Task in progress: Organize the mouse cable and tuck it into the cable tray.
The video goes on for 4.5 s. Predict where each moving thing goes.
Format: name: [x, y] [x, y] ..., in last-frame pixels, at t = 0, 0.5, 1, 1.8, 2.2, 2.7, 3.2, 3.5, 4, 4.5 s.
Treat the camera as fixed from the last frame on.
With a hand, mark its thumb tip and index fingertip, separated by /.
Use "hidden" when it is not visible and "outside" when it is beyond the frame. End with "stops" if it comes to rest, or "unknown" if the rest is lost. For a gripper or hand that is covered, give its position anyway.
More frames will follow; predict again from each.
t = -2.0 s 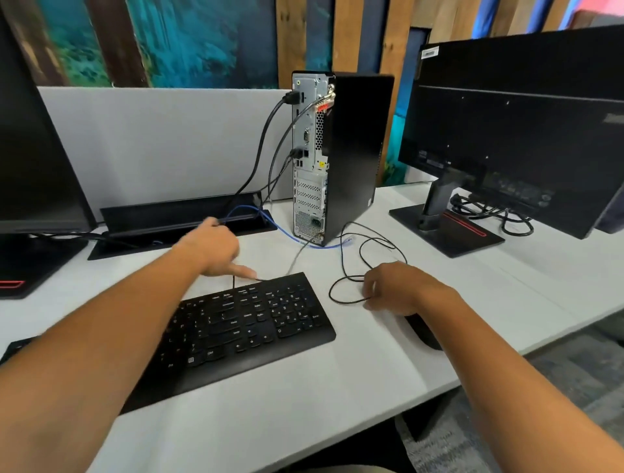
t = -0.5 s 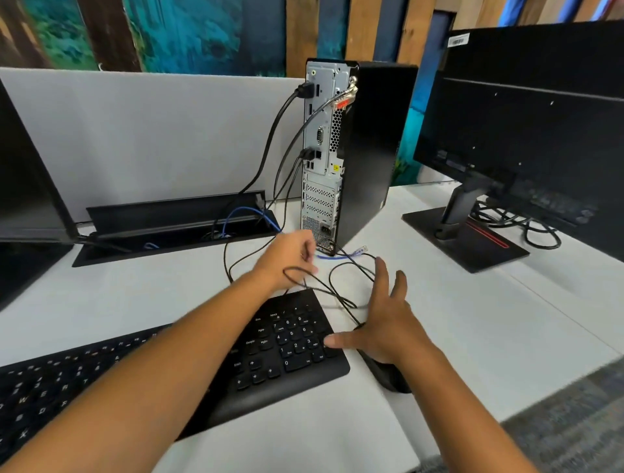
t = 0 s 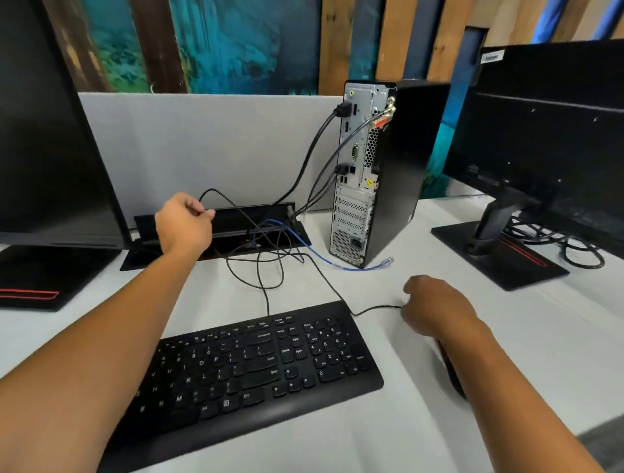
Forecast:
black mouse cable: [283, 252] [296, 263] [356, 198] [320, 253] [376, 201] [322, 255] [391, 204] [320, 267] [411, 191] [291, 288]
left hand: [208, 209]/[201, 210] [216, 240]/[222, 225] [332, 213]/[314, 251] [312, 192]/[288, 210] [342, 272]/[316, 281] [287, 207]/[282, 213] [313, 276]/[308, 283] [287, 215]/[287, 221] [324, 285]/[304, 294] [297, 199]/[279, 224]
right hand: [408, 305]/[409, 288] [338, 259]/[335, 272] [375, 211]/[360, 207] [327, 275]/[314, 284] [377, 174]/[356, 174] [319, 247]/[297, 268] [366, 219]/[358, 223] [319, 266]/[310, 291] [381, 197]/[366, 192] [294, 283]/[283, 305]

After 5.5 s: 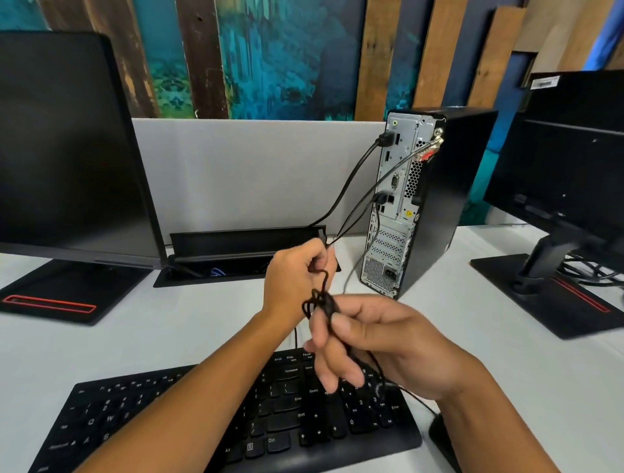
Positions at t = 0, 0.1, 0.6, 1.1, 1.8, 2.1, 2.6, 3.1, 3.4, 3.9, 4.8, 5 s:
black mouse cable: [324, 304] [365, 257] [360, 285] [366, 312] [374, 320] [368, 317] [381, 303] [378, 340] [362, 310] [383, 259] [320, 265] [312, 262]
blue network cable: [348, 275] [348, 275] [348, 275] [326, 278] [285, 288] [274, 262] [283, 240] stops
left hand: [332, 258]/[314, 268] [337, 279]/[319, 283] [313, 241]/[299, 270] [335, 320]/[345, 303] [294, 271]/[284, 275] [263, 283]/[260, 276] [370, 284]/[356, 319] [334, 243]/[328, 250] [346, 266]/[352, 267] [337, 272]/[318, 262] [312, 265]/[317, 275] [304, 258]/[308, 258]
right hand: [333, 309]/[320, 334] [374, 262]/[350, 274] [340, 299]/[333, 310] [354, 326]/[354, 345] [359, 335]/[365, 354] [353, 332]/[359, 350] [374, 312]/[375, 326] [378, 347]/[371, 369] [364, 295]/[341, 303] [364, 270]/[356, 263] [314, 281]/[304, 283] [303, 271]/[293, 268]

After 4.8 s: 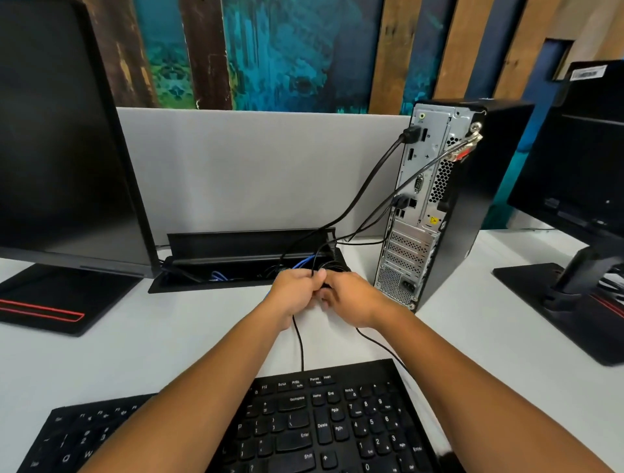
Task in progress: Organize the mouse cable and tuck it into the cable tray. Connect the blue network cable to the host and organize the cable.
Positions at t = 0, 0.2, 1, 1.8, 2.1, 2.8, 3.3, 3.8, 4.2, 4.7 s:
black mouse cable: [330, 273] [320, 268] [317, 273] [319, 275] [320, 273] [319, 282] [319, 299] [320, 303] [391, 332] [391, 332]
blue network cable: [302, 262] [302, 262] [302, 262] [302, 262] [302, 262] [302, 262] [290, 283] [284, 281] [311, 254] [376, 287]
left hand: [321, 273]/[326, 284] [312, 264]/[316, 264] [309, 266]/[315, 272] [305, 273]/[304, 279] [312, 267]/[316, 274] [313, 264]/[319, 273] [293, 302]/[302, 291] [269, 277]/[275, 300] [293, 265]/[308, 271] [393, 293]/[394, 274]
right hand: [323, 291]/[311, 293] [311, 279]/[300, 275] [322, 274]/[322, 271] [328, 279]/[317, 274] [325, 274]/[323, 284] [319, 283]/[318, 269] [327, 312]/[332, 291] [340, 313]/[326, 306] [324, 324]/[320, 296] [395, 281]/[398, 255]

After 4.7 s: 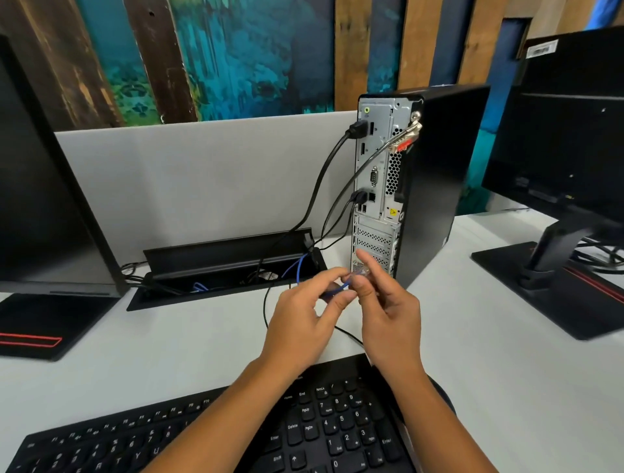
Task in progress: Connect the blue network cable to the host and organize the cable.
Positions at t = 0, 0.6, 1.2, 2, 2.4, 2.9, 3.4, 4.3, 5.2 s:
blue network cable: [317, 286] [356, 225] [372, 199] [321, 260] [318, 259] [311, 257] [289, 221] stops
black power cord: [309, 242] [309, 242] [309, 242] [309, 242] [309, 242] [309, 242] [309, 242] [316, 259] [325, 259]
left hand: [353, 289]/[354, 269] [356, 218]/[358, 239] [364, 195]/[360, 226] [375, 192]/[386, 206] [367, 194]/[371, 206] [367, 211]/[374, 227] [305, 286]/[311, 282] [325, 263]/[318, 270] [324, 269]/[317, 239]
right hand: [356, 276]/[356, 251] [365, 283]/[386, 239] [353, 293]/[379, 243] [351, 298]/[381, 242] [347, 298]/[394, 237] [351, 300]/[370, 247] [379, 293]/[369, 278] [379, 301]/[388, 286] [373, 295]/[377, 282]

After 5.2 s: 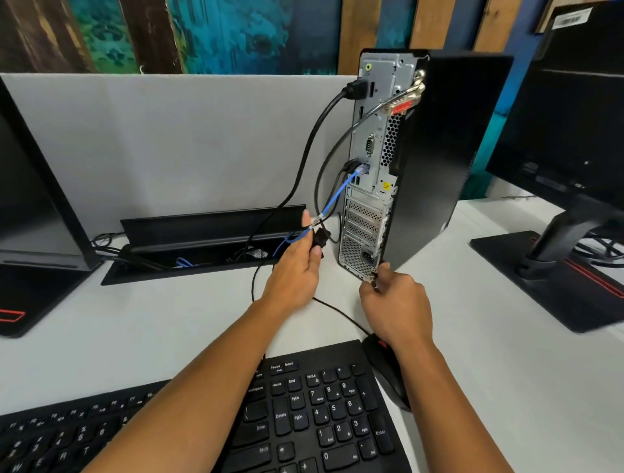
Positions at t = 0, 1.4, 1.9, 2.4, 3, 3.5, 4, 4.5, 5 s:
black computer tower: [419, 164] [407, 155] [410, 153] [410, 153] [398, 150] [404, 150] [404, 149] [400, 153] [401, 156]
black power cord: [320, 238] [333, 250] [334, 247] [335, 245] [328, 248] [331, 244] stops
left hand: [319, 249]/[313, 217] [328, 247]/[333, 256] [326, 247]/[329, 252] [335, 236]/[334, 252] [329, 245]/[328, 249] [327, 243]/[325, 256] [329, 243]/[328, 252] [330, 246]/[326, 255] [350, 255]/[325, 236]
right hand: [370, 278]/[374, 265] [344, 282]/[348, 249] [346, 281]/[349, 248] [359, 273]/[351, 256] [359, 202]/[357, 207] [355, 211]/[352, 215] [357, 212]/[355, 215] [349, 225]/[337, 230] [365, 277]/[384, 255]

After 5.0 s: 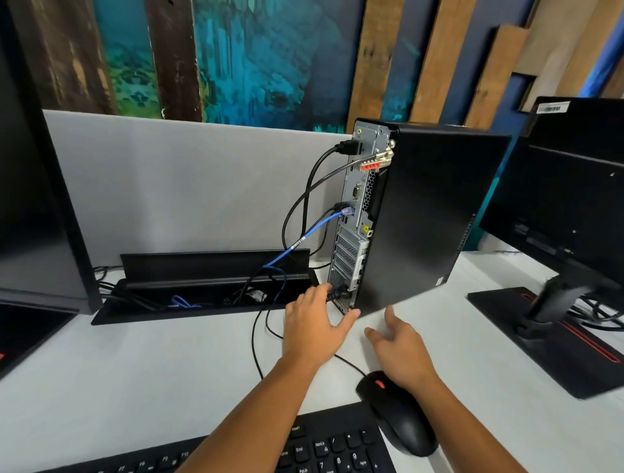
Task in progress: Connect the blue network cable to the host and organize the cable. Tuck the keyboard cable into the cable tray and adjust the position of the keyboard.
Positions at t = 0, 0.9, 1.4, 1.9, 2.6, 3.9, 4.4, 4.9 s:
black mouse cable: [346, 362] [346, 362] [346, 362] [346, 362] [346, 362] [300, 313] [328, 341] [323, 342]
black computer tower: [409, 215] [408, 206] stops
black power cord: [336, 293] [318, 276] [314, 268] stops
black keyboard cable: [253, 341] [253, 341] [253, 341] [253, 341] [253, 341] [262, 365] [265, 376] [251, 342]
left hand: [356, 307]/[330, 285] [319, 276]/[316, 271] [334, 277]/[307, 268] [332, 273]/[310, 270] [327, 279]/[315, 260] [280, 300]/[274, 287] [261, 342]/[259, 316] [266, 372]/[253, 350]
right hand: [370, 330]/[387, 306] [341, 318]/[352, 283] [381, 281]/[394, 272] [383, 275]/[388, 267] [367, 288]/[389, 272] [327, 323]/[308, 317] [383, 360]/[373, 364] outside/[242, 452]

